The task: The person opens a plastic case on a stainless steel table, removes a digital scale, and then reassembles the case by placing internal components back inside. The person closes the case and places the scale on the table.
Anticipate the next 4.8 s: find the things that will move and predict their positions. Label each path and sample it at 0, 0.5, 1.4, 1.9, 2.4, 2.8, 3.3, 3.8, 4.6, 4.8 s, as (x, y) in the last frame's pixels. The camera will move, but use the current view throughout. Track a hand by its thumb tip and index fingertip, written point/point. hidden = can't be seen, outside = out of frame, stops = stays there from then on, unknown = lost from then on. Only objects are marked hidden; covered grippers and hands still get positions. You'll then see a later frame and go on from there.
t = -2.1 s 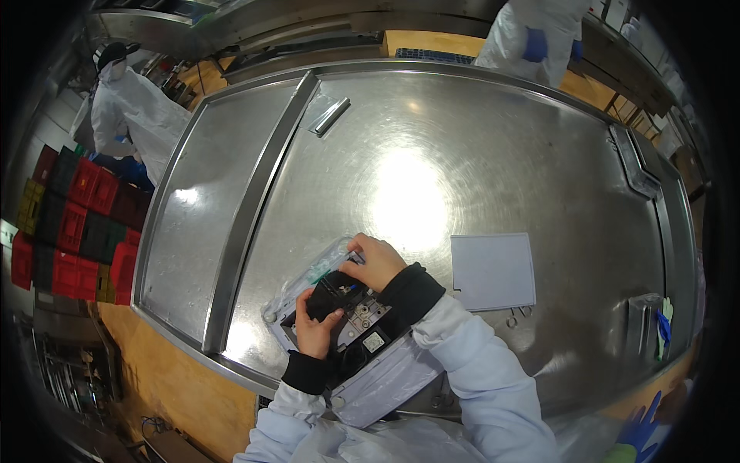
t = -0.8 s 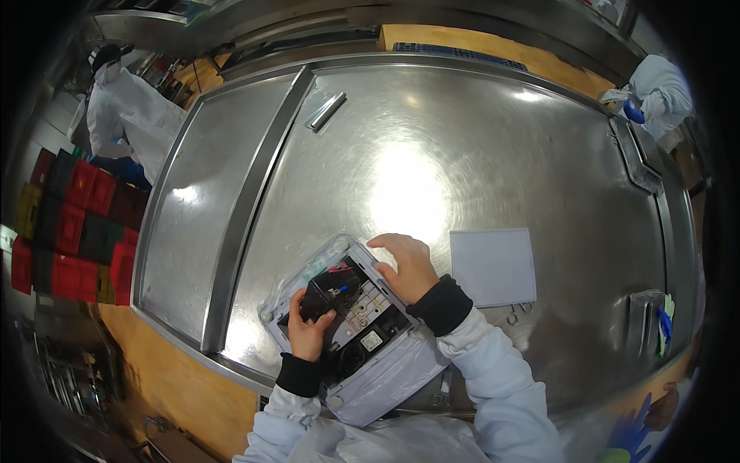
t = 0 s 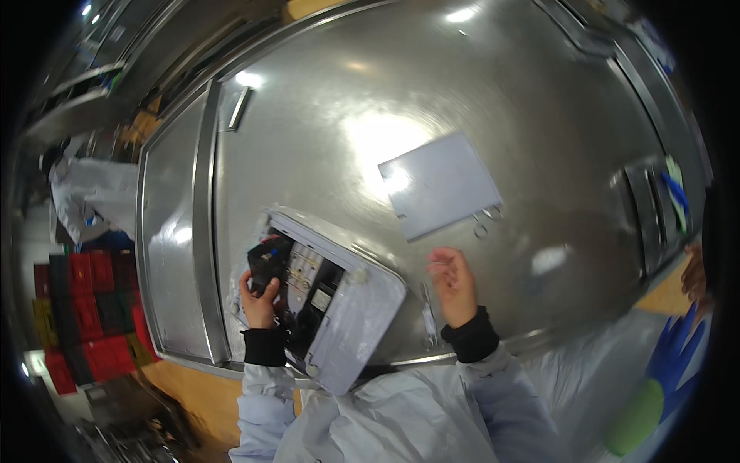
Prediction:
plastic-wrapped white digital scale: (320, 299) (320, 299) (296, 289) (294, 277) (274, 277) (281, 271) (283, 267) (276, 267) (295, 271) (289, 282)
black rectangular battery: (266, 264) (317, 279) (273, 255) (259, 243) hidden hidden hidden hidden (251, 281) (251, 281)
left hand: (275, 281)/(253, 271) (251, 252)/(231, 248) (202, 254)/(205, 255) (196, 255)/(195, 248) (205, 262)/(204, 249) (191, 256)/(192, 251) (189, 248)/(184, 237) (182, 251)/(182, 233) (231, 257)/(218, 247) (244, 293)/(227, 286)
right hand: (431, 271)/(436, 253) (336, 368)/(338, 343) (298, 381)/(318, 340) (296, 371)/(327, 331) (276, 378)/(309, 333) (286, 368)/(320, 327) (298, 352)/(319, 324) (293, 357)/(311, 327) (314, 347)/(326, 321) (343, 336)/(345, 319)

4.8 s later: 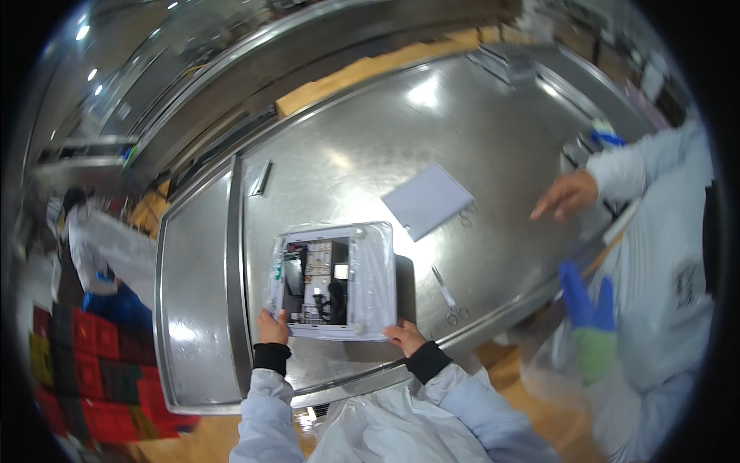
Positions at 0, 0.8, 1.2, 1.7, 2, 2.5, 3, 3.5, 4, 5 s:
plastic-wrapped white digital scale: (332, 281) (355, 287) (345, 285) (348, 286) stops
black rectangular battery: (295, 271) (295, 271) (306, 279) (308, 272) (308, 273) (306, 275) (305, 272) (306, 271) (309, 274) (309, 280)
left hand: (282, 311)/(264, 308) (319, 332)/(290, 326) (319, 295)/(295, 287) (324, 280)/(298, 281) (320, 284)/(295, 283) (315, 290)/(291, 287) (316, 285)/(290, 281) (316, 283)/(291, 281) (324, 284)/(299, 285) (327, 292)/(301, 292)
right hand: (382, 329)/(380, 320) (443, 317)/(437, 314) (437, 296)/(436, 296) (451, 288)/(449, 280) (452, 283)/(451, 274) (484, 277)/(483, 268) (473, 283)/(472, 274) (473, 291)/(471, 281) (443, 265)/(439, 257) (289, 230)/(277, 225)

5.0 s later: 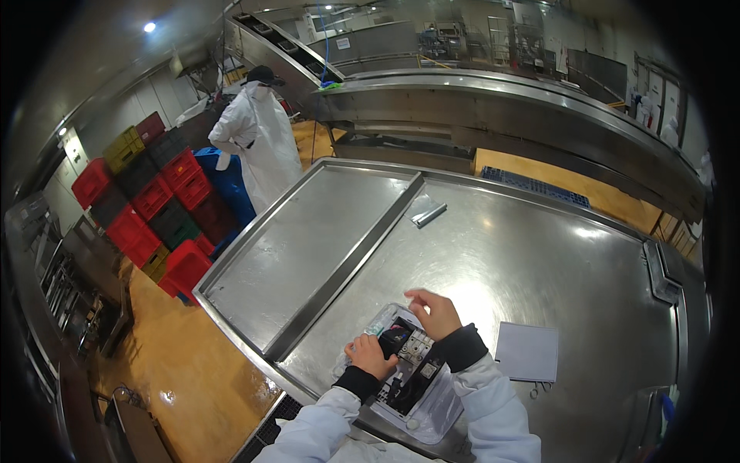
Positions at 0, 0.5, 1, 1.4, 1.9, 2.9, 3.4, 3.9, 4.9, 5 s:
right hand: (414, 307)/(408, 293) (408, 345)/(406, 342) (406, 345)/(405, 341) (406, 348)/(405, 343) (405, 349)/(406, 345) (410, 345)/(409, 340) stops

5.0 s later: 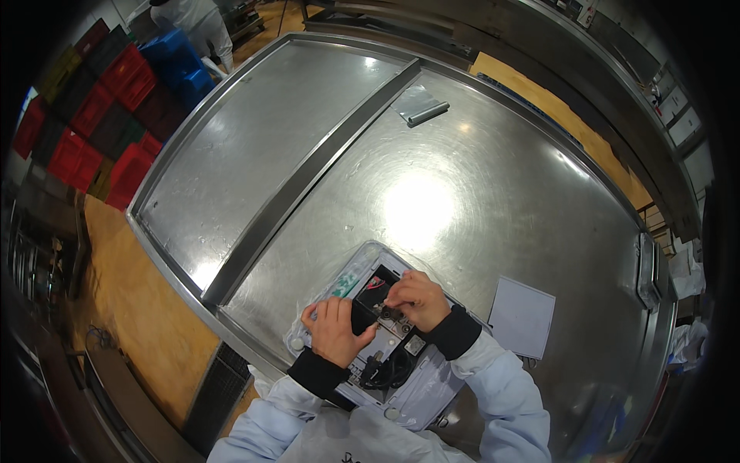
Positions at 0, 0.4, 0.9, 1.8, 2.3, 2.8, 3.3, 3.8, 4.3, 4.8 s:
plastic-wrapped white digital scale: (388, 333) (388, 333) (388, 333) (388, 333) (388, 333) (359, 311) (335, 282) (345, 275) (399, 336) (394, 336)
black rectangular battery: (362, 313) (362, 312) (363, 312) (362, 312) (365, 292) (333, 250) (287, 191) hidden hidden hidden
left hand: (373, 326)/(351, 306) (372, 327)/(351, 305) (373, 327)/(351, 305) (371, 328)/(349, 303) (370, 306)/(351, 287) (334, 263)/(310, 248) (292, 186)/(280, 168) (291, 172)/(286, 189) (276, 155)/(271, 169) (276, 151)/(269, 146)
right hand: (399, 303)/(393, 303) (400, 301)/(394, 301) (399, 304)/(392, 301) (394, 300)/(374, 281) (486, 349)/(496, 337) (388, 406)/(402, 390) (359, 415)/(391, 383) (364, 415)/(395, 382) (354, 414)/(389, 378) (354, 411)/(387, 377)

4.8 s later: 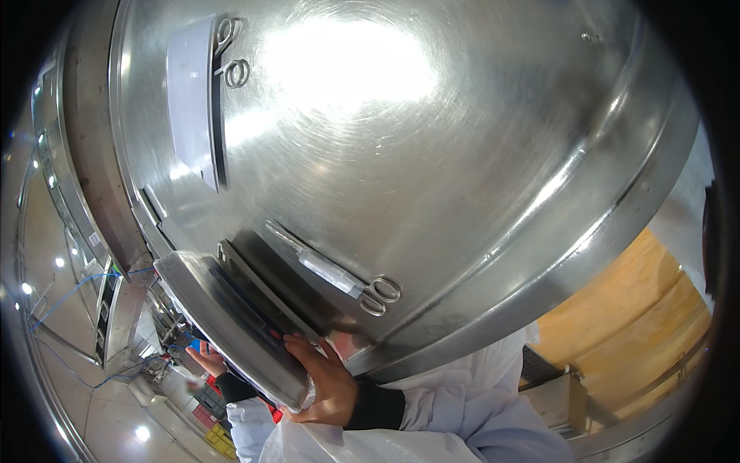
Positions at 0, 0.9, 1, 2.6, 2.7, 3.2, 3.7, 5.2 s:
plastic-wrapped white digital scale: (235, 326) (233, 327) (233, 327) (257, 310) stops
left hand: (185, 347)/(198, 335) (181, 341)/(191, 329) (181, 342)/(191, 329) (246, 328)/(233, 333) (245, 328)/(232, 332) (242, 326)/(229, 329) (240, 325)/(227, 327) (241, 323)/(226, 322)
right hand: (289, 407)/(288, 340) (290, 413)/(287, 342) (290, 412)/(288, 342) (207, 317)/(206, 314) (209, 315)/(209, 313) (207, 312)/(205, 316) stops

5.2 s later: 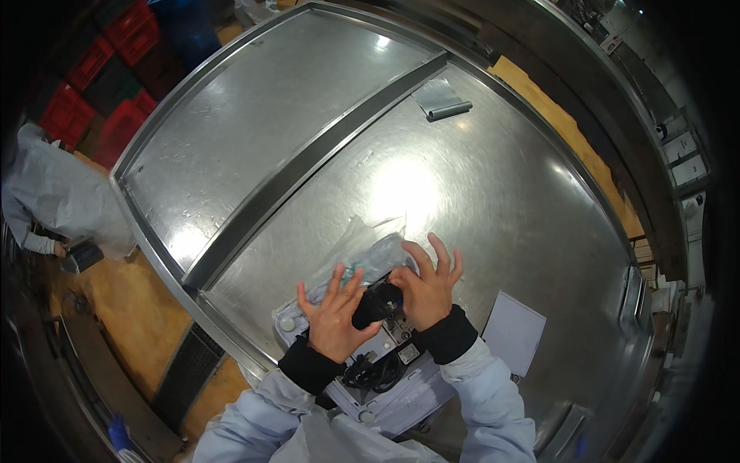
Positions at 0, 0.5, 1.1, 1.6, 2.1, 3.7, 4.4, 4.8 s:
black rectangular battery: (375, 306) (374, 305) (376, 302) (378, 304) (380, 301) (356, 304) (360, 297) (353, 305)
left hand: (374, 325)/(364, 291) (375, 326)/(367, 292) (376, 325)/(368, 291) (378, 324)/(366, 294) (379, 324)/(369, 291) (328, 334)/(330, 320) (341, 331)/(346, 316) (284, 343)/(284, 325)
right hand: (396, 280)/(396, 283) (401, 284)/(398, 277) (398, 281)/(396, 286) (398, 279)/(399, 283) (398, 281)/(397, 281) (393, 289)/(397, 276) (357, 310)/(387, 262) (353, 310)/(370, 252)

